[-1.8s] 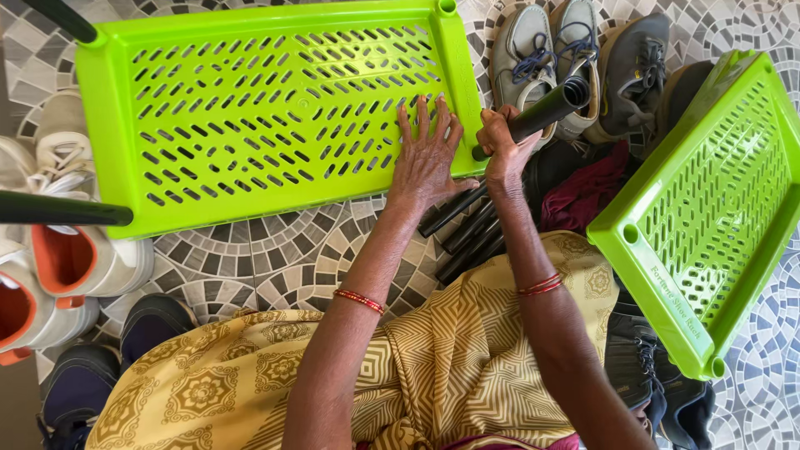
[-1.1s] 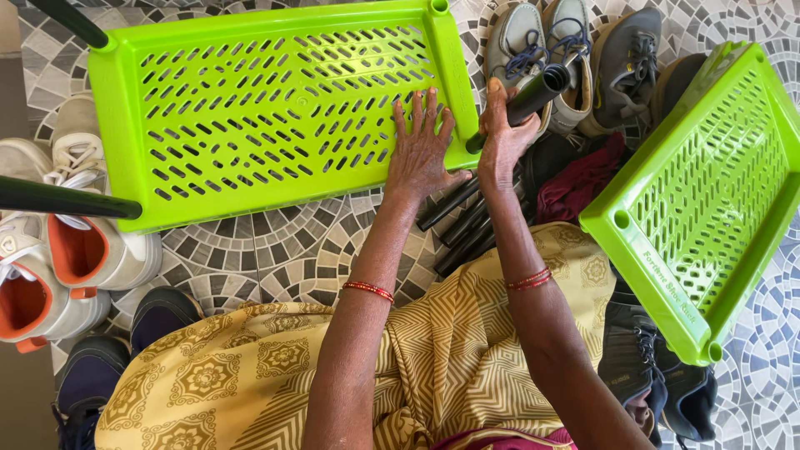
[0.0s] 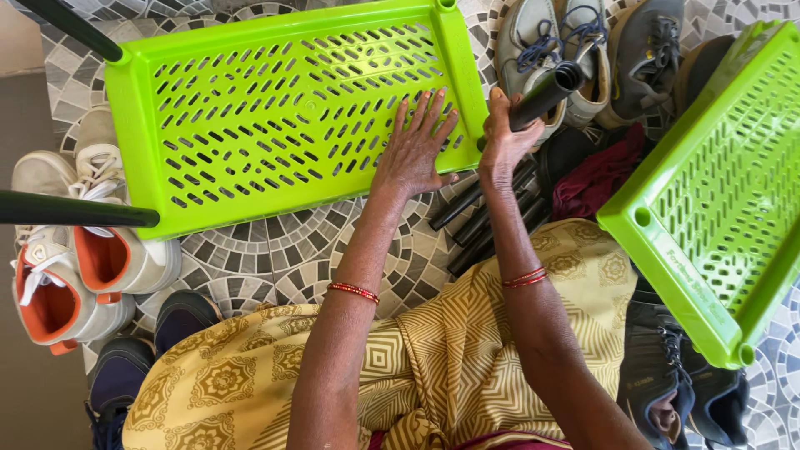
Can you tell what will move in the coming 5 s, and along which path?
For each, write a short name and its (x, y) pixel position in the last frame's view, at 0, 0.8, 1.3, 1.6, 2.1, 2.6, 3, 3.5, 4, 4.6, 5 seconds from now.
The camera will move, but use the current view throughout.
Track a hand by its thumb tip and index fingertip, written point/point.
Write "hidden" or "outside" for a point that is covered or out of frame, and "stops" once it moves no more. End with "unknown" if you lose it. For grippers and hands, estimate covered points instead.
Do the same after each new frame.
black plastic tube: (531, 106) (521, 84) stops
bunch of black plastic tubes: (482, 220) (482, 220) (500, 198) (480, 194) (489, 210) (474, 210) (484, 202) (476, 210) (496, 224) (466, 200) (479, 208)
left hand: (453, 183)/(455, 108) (486, 231)/(479, 188) (481, 246)/(474, 193) (453, 243)/(488, 235) (444, 212)/(426, 190) (439, 210)/(429, 188) (432, 219)/(432, 192) (432, 224)/(424, 197) (458, 192)/(452, 160) (510, 193)/(505, 163) (511, 200)/(508, 171)
right hand: (498, 91)/(501, 115) (510, 185)/(529, 165) (513, 201)/(523, 177) (525, 202)/(523, 193) (530, 225)/(514, 210) (489, 173)/(471, 156) (516, 185)/(524, 156) (490, 155)/(491, 131) (534, 145)/(530, 128) (612, 219)/(629, 199) (654, 244)/(679, 223)

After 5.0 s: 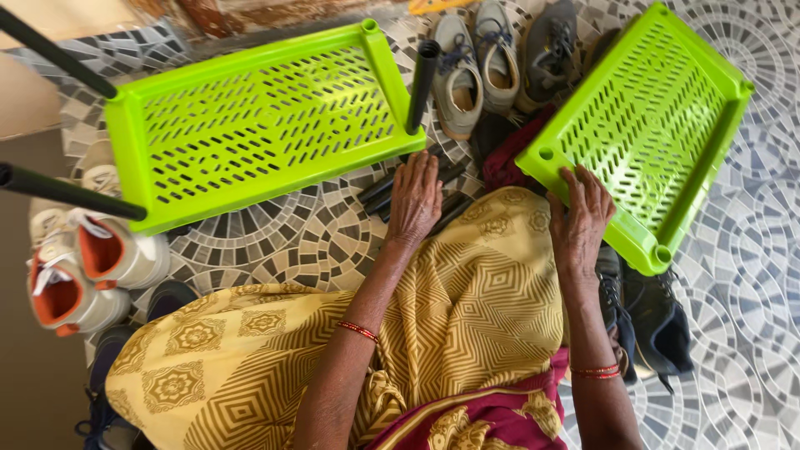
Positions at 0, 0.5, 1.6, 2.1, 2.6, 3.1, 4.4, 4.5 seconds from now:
black plastic tube: (421, 87) (420, 96) (430, 96) (437, 94) (428, 91) (432, 93) (425, 89) (423, 87)
left hand: (437, 181)/(429, 156) (412, 166)/(394, 106) (416, 171)/(405, 104) (414, 165)/(405, 100) (410, 165)/(403, 99) (411, 167)/(403, 99) (401, 170)/(388, 104) (388, 173)/(375, 108)
right hand: (553, 195)/(565, 172) (404, 106)/(415, 94) (400, 94)/(413, 103) (407, 88)/(420, 100) (401, 85)/(408, 96) (401, 90)/(417, 101) (395, 95)/(405, 98) (400, 88)/(407, 87)

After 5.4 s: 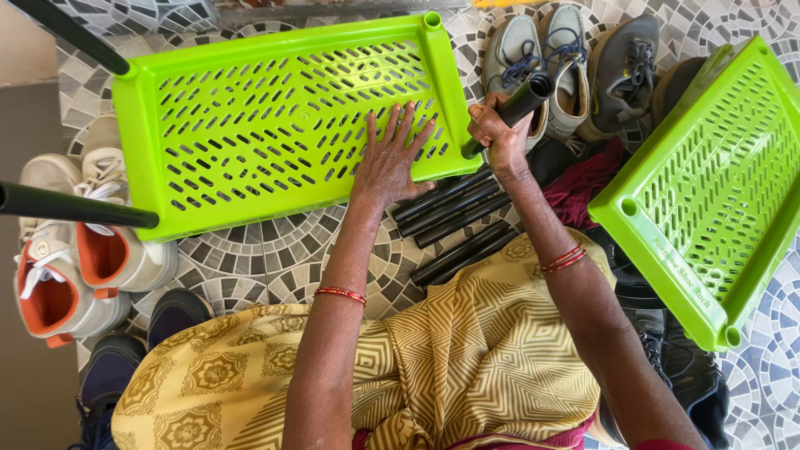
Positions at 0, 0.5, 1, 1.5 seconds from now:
left hand: (430, 193)/(432, 120) (459, 180)/(433, 118) (461, 182)/(434, 119) (463, 182)/(450, 114)
right hand: (478, 107)/(492, 117) (494, 74)/(499, 89) (488, 103)/(509, 109) (476, 102)/(481, 117)

